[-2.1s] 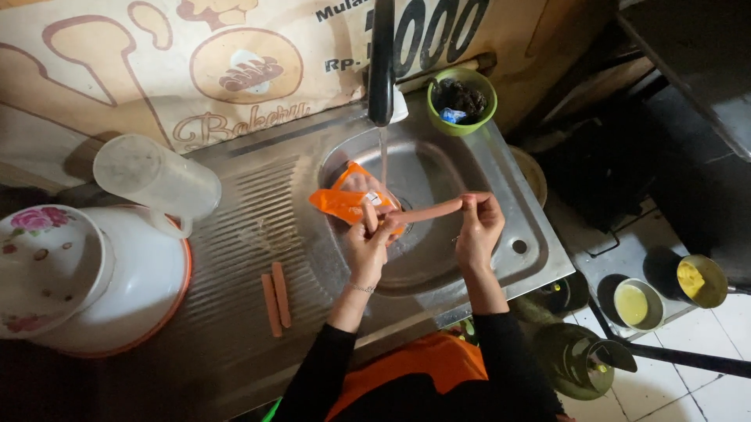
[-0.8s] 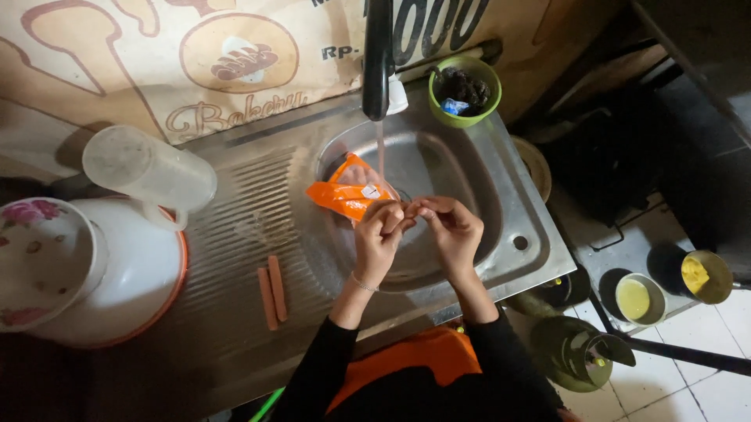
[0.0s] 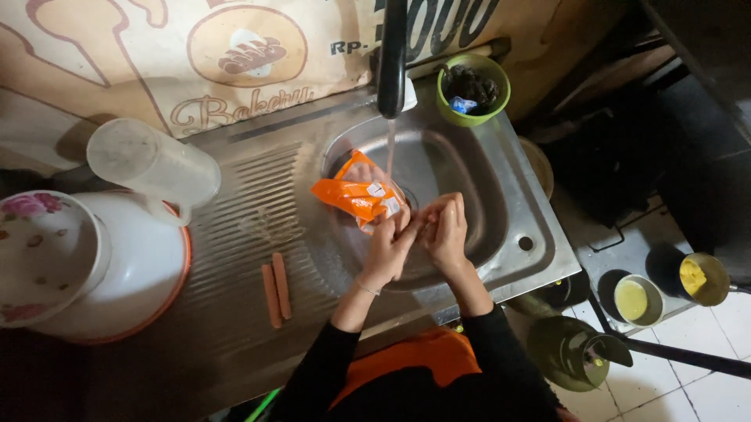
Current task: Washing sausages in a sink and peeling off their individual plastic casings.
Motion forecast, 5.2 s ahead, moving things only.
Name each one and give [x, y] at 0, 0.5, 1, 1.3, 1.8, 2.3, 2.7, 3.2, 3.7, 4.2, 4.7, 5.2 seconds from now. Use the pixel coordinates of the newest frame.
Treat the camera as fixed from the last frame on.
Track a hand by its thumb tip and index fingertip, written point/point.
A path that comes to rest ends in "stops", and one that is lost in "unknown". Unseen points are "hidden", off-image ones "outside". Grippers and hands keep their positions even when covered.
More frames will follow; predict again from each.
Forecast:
pink sausage: [413, 225] [403, 217] [381, 229] [359, 258] [187, 293] [193, 314] [219, 293] [287, 286] stops
pink sausage: hidden [388, 241] [377, 251] [363, 242] [218, 300] [235, 316] [266, 306] [275, 279] hidden hidden hidden [396, 185]
left hand: [419, 219]/[403, 237] [409, 213]/[412, 213] [379, 211]/[380, 225] [375, 216]/[374, 223] [171, 296]/[174, 278] [194, 293]/[197, 277] [244, 273]/[240, 255] [286, 272]/[270, 262] [386, 191]/[379, 180] [389, 180]/[392, 167] [389, 188]/[392, 174] [385, 198]/[383, 189]
right hand: [432, 213]/[434, 225] [424, 216]/[435, 190] [400, 217]/[400, 223] [380, 233]/[384, 232] [334, 292]/[336, 287] [316, 309]/[310, 293] [297, 231]/[300, 215] [311, 280]/[304, 252] [375, 146]/[373, 152] [392, 180]/[392, 169] [390, 182]/[392, 177] [423, 174]/[417, 178]

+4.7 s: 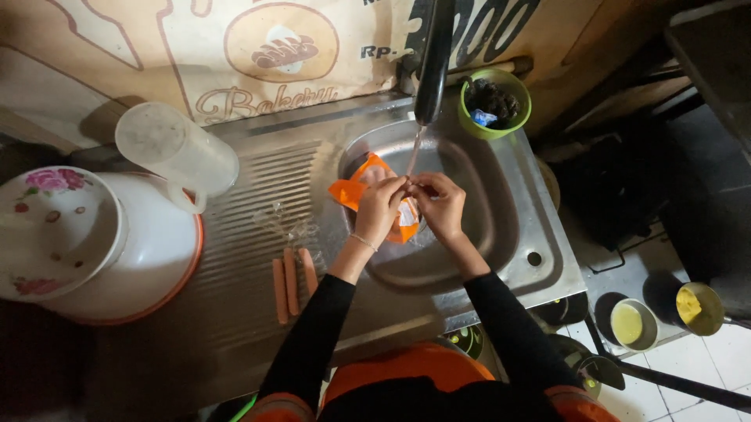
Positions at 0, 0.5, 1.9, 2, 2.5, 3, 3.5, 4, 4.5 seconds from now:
pink sausage: hidden [413, 189] hidden hidden hidden [399, 176] [397, 180] [389, 187] [395, 194]
left hand: [406, 191]/[410, 178] [402, 201]/[400, 192] [411, 167]/[408, 162] [411, 166]/[404, 161] [404, 163]/[402, 160] [402, 177]/[401, 165] [398, 183]/[391, 174] [368, 171]/[386, 172] [402, 189]/[394, 181]
right hand: [409, 185]/[412, 181] [441, 180]/[434, 184] [411, 163]/[416, 161] [409, 161]/[414, 159] [414, 155]/[407, 163] [416, 155]/[414, 162] [409, 170]/[405, 179] [399, 183]/[396, 190] [401, 176]/[399, 172]

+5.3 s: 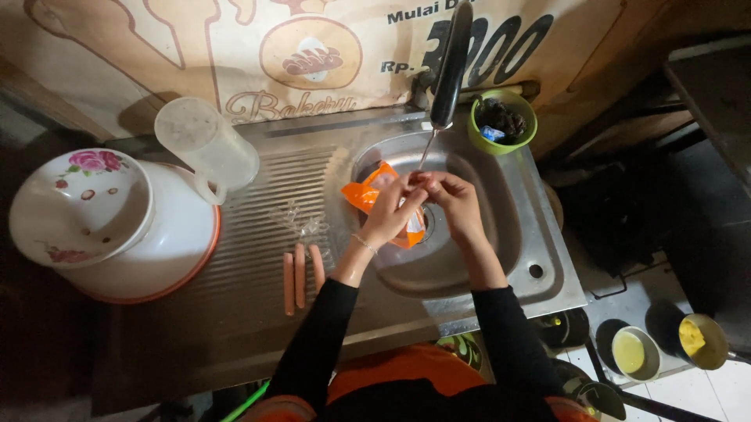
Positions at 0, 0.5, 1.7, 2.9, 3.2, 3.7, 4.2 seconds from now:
pink sausage: [414, 190] [434, 205] [413, 195] [414, 202] [359, 219] [314, 290] [315, 289]
crumpled clear plastic casings: [298, 219] [298, 219] [298, 219] [298, 219] [298, 219] [298, 219] [318, 217]
left hand: [427, 192]/[425, 178] [435, 209]/[432, 223] [421, 192]/[418, 207] [403, 198]/[411, 204] [332, 251]/[326, 239] [284, 258]/[266, 252] [322, 221]/[318, 217]
right hand: [426, 177]/[423, 174] [461, 174]/[451, 173] [433, 112]/[428, 129] [407, 173]/[402, 156] [355, 192]/[351, 170] [313, 239]/[312, 231] [392, 187]/[389, 181]

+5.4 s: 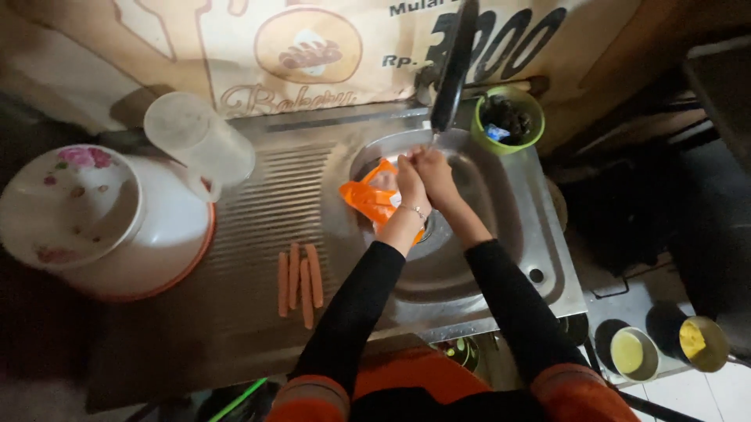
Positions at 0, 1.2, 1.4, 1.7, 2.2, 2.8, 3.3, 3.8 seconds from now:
pink sausage: [283, 284] hidden hidden hidden hidden hidden hidden [498, 354]
pink sausage: [293, 275] hidden hidden hidden hidden hidden hidden [486, 334]
pink sausage: [315, 275] [312, 267] [315, 260] [400, 243] [409, 250] [332, 287] [353, 287] [461, 334]
pink sausage: [306, 294] [294, 261] [298, 256] [391, 235] [400, 238] [322, 291] [364, 279] [482, 344]
left hand: [409, 153]/[423, 152] [305, 289]/[302, 254] [320, 283]/[307, 251] [401, 266]/[397, 224] [423, 268]/[400, 261] [321, 286]/[320, 280] [376, 274]/[369, 278] [489, 338]/[473, 339]
right hand: [422, 145]/[423, 166] [445, 121]/[451, 120] [454, 177]/[454, 170] [436, 203]/[422, 205] [480, 204]/[457, 204] [439, 228]/[424, 253] [467, 295]/[470, 290] outside

